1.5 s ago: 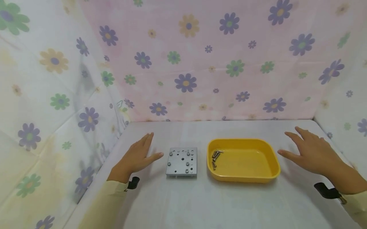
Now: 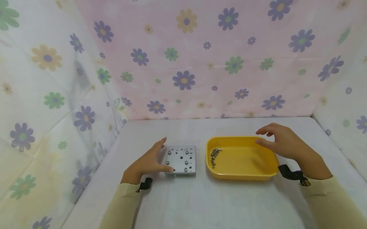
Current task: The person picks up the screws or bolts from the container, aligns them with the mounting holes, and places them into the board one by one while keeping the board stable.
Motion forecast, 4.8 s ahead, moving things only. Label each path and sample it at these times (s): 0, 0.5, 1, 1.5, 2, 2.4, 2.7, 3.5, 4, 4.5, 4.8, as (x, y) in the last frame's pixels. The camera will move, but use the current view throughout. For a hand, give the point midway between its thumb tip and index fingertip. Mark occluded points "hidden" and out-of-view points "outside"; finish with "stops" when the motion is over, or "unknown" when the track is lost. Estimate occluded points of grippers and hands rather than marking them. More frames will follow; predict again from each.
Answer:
right hand: (251, 138) (243, 137) (235, 139) (227, 142) (224, 144) (224, 146) (224, 146) (221, 148) (217, 150) (213, 154) (212, 155)

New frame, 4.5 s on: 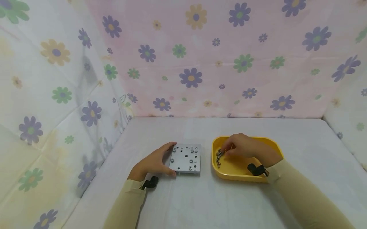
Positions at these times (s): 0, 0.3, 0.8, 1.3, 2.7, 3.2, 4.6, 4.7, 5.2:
right hand: (219, 154) (218, 155) (217, 155) (216, 157) (217, 161) (219, 157) (220, 144) (221, 144) (218, 137)

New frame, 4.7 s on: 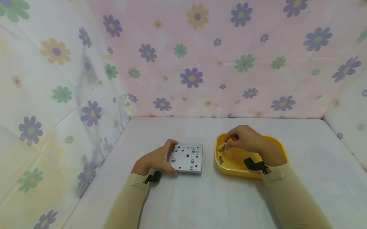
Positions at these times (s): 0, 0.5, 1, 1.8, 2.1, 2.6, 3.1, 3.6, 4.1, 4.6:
small silver bolt: (226, 145) (223, 140) (216, 139) (202, 141) (198, 143) (192, 146) (189, 149) (187, 152) stops
right hand: (222, 144) (219, 138) (212, 138) (198, 139) (194, 141) (188, 144) (185, 146) (182, 149) stops

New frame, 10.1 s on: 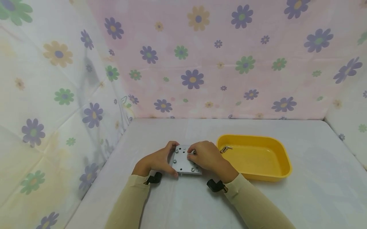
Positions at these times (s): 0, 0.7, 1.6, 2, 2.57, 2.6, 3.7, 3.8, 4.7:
right hand: (184, 155) (185, 156) (192, 150) (199, 148) (210, 145) (211, 145) (222, 144) (222, 145) (218, 152)

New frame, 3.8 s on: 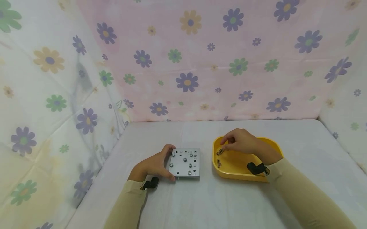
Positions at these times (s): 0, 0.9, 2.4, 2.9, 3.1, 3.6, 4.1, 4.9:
right hand: (218, 147) (214, 154) (217, 157) (218, 158) (218, 157) (219, 154) (219, 153) (219, 149)

